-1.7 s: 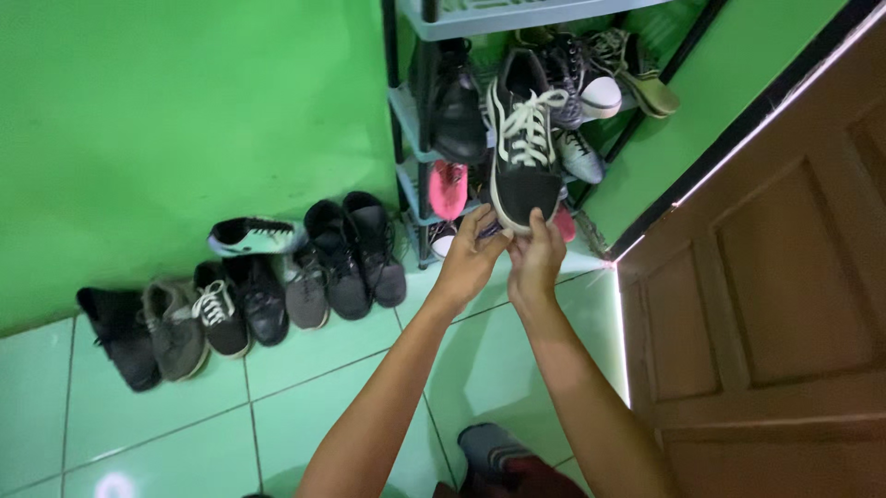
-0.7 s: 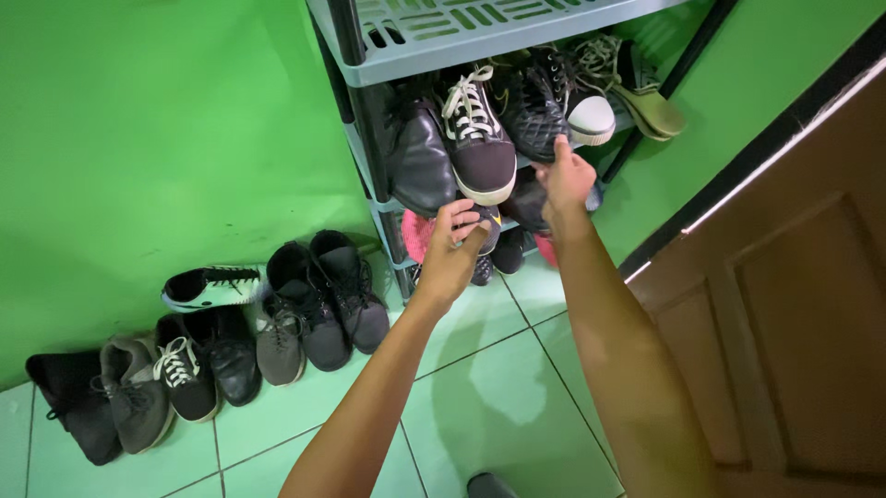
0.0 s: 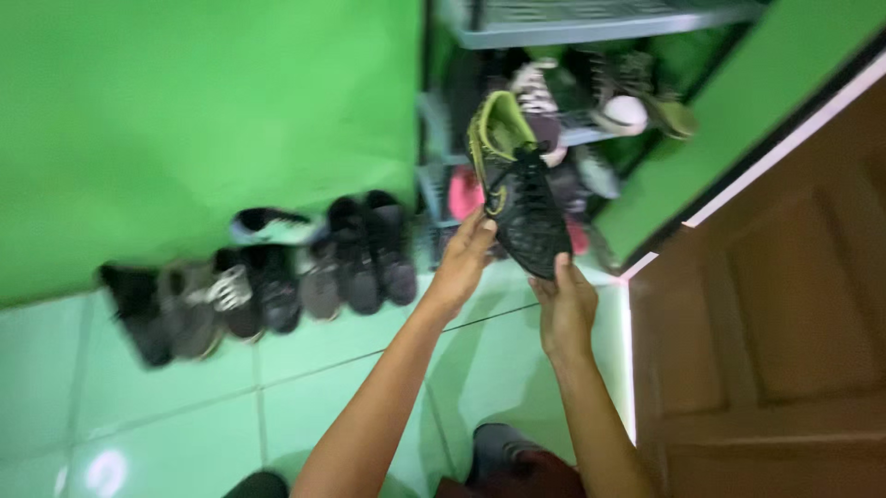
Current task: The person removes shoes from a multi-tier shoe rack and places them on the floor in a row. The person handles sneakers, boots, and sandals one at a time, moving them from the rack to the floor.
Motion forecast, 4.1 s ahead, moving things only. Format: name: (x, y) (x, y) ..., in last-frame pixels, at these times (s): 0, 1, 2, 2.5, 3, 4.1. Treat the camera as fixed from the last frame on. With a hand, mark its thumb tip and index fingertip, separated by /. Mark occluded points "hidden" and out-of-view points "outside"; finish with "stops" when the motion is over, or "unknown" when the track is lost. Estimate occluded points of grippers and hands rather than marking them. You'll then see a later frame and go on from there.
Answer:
black soccer shoe with lime lining: (518, 187) (177, 272) (176, 280) (169, 278) stops
left hand: (489, 224)/(484, 202) (184, 318)/(177, 322) (188, 311)/(188, 307) (186, 311)/(185, 305) (198, 292)/(196, 285) (465, 274)/(455, 258)
right hand: (566, 256)/(554, 248) (247, 271)/(248, 273) (235, 299)/(243, 280) (229, 301)/(232, 269) (230, 284)/(242, 261) (542, 269)/(538, 256)

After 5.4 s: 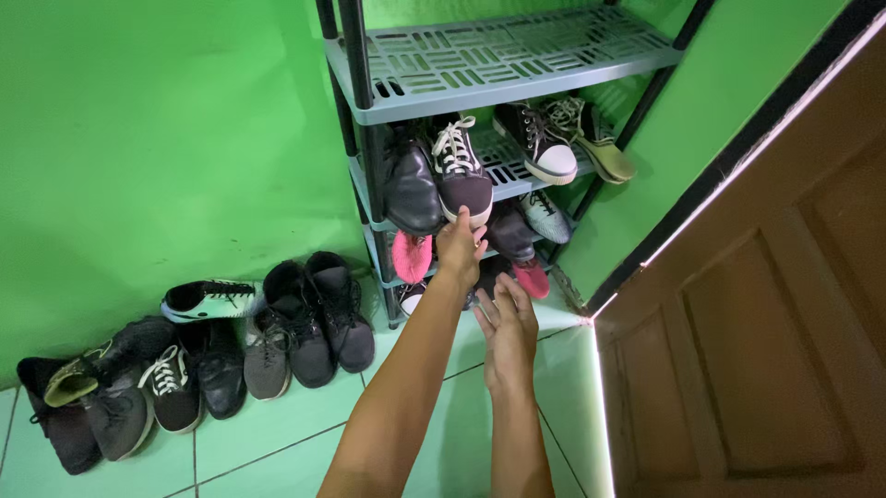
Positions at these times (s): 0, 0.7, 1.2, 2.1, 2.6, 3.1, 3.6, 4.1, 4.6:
black sneaker with white laces and side stripe: (460, 166) (460, 159) (490, 194) (291, 297) (189, 350) (96, 363) (105, 325) (161, 375) (85, 362)
left hand: (463, 209)/(470, 215) (464, 200)/(470, 205) (482, 236)/(487, 245) (275, 383)/(287, 355) (193, 419)/(215, 386) (133, 429)/(155, 401) (82, 441)/(97, 427) (59, 445)/(70, 438) (62, 448)/(68, 441)
right hand: (503, 290)/(502, 276) (504, 292)/(500, 279) (510, 289)/(508, 280) (319, 374)/(320, 346) (250, 400)/(248, 381) (174, 419)/(180, 393) (188, 346)/(196, 315) (223, 369)/(222, 347) (157, 332)/(169, 307)

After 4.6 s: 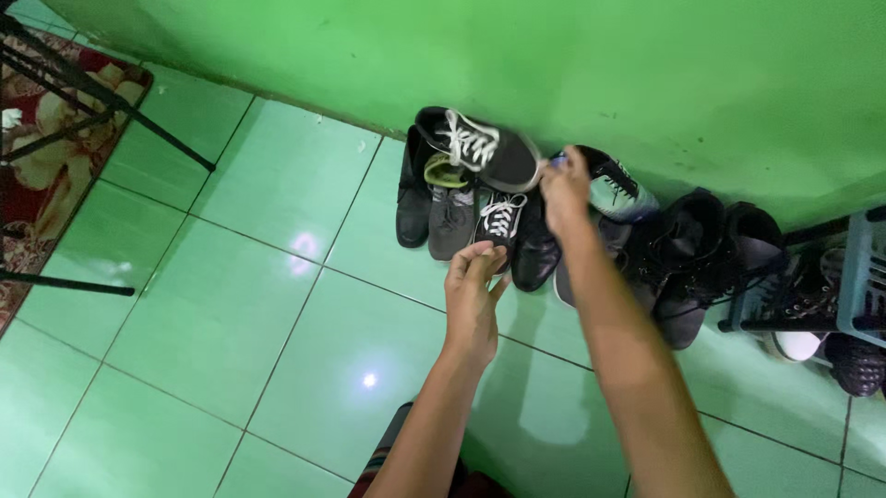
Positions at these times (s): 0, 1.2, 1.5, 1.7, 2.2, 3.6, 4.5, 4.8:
black leather ankle boot: outside outside outside outside outside outside (543, 264) (436, 276)
left hand: (487, 255)/(487, 248) (682, 363)/(678, 336) (794, 425)/(778, 384) (829, 438)/(810, 398) outside outside (555, 379)/(551, 359) (467, 333)/(468, 335)
right hand: (545, 163)/(564, 141) outside/(885, 397) outside outside outside outside (568, 373)/(561, 359) (477, 324)/(478, 312)

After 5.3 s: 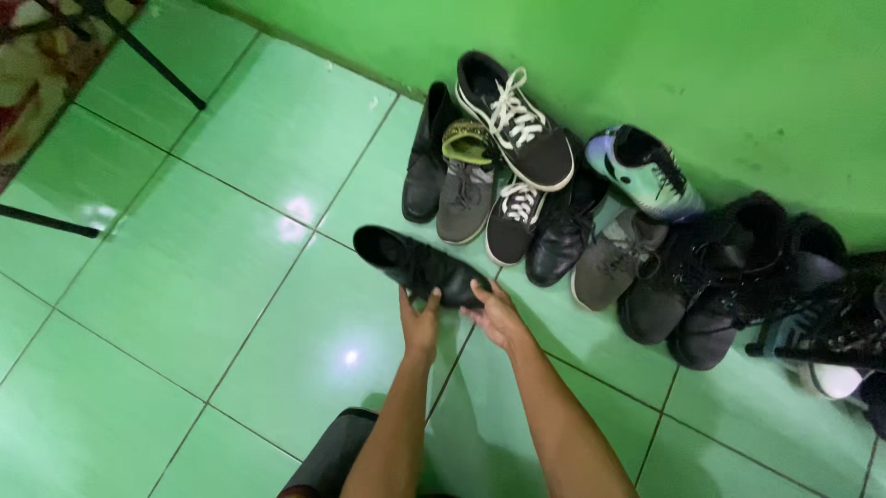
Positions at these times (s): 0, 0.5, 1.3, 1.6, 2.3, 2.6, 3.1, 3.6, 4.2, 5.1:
black leather ankle boot: (422, 268) (419, 247) (424, 263) stops
left hand: (435, 293)/(405, 280) (416, 274)/(388, 257) (581, 353)/(523, 296) (738, 477)/(685, 378) outside outside outside outside outside outside
right hand: (475, 283)/(475, 273) (470, 299)/(490, 292) (703, 364)/(676, 328) outside outside outside outside outside outside outside

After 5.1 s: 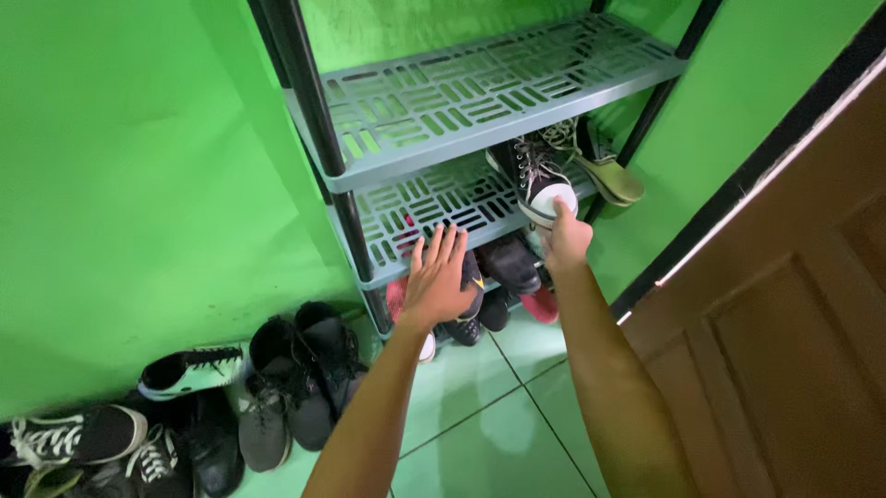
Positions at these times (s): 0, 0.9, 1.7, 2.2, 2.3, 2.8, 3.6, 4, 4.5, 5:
black sneaker with white toe cap: (534, 177) (446, 364) outside outside outside outside stops
left hand: (472, 286)/(461, 228) (437, 406)/(424, 374) outside outside outside outside outside (250, 472)/(218, 446) (368, 451)/(348, 413) (414, 433)/(391, 397)
right hand: (558, 197)/(552, 210) (460, 426)/(461, 420) outside outside outside/(207, 491) outside/(203, 484) (202, 493)/(237, 443) (345, 435)/(378, 398) (478, 382)/(485, 356) (503, 374)/(501, 349)

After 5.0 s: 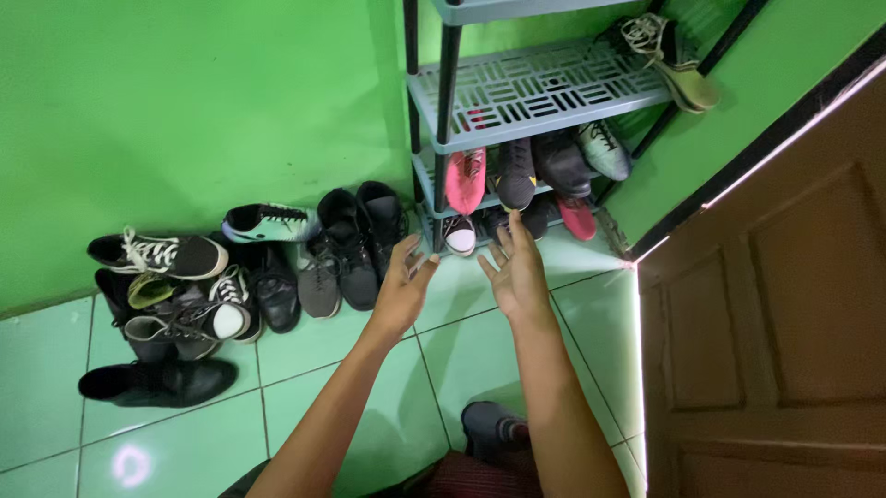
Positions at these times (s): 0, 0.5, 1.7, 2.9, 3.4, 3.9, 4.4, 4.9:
pink lace-up shoe: (465, 178) (465, 178) (465, 178) (482, 220) (380, 235) (210, 275) (221, 311) (141, 314)
left hand: (436, 260)/(417, 237) (479, 227)/(464, 208) (467, 225)/(468, 215) (449, 268)/(455, 259) (374, 308)/(377, 293) (257, 339)/(258, 329) (267, 344)/(265, 339) (230, 354)/(228, 350)
right hand: (519, 219)/(517, 217) (532, 211)/(528, 211) (524, 214)/(523, 210) (541, 221)/(543, 219) (392, 263)/(389, 257) (274, 324)/(278, 315) (276, 309)/(273, 307) (222, 311)/(233, 288)

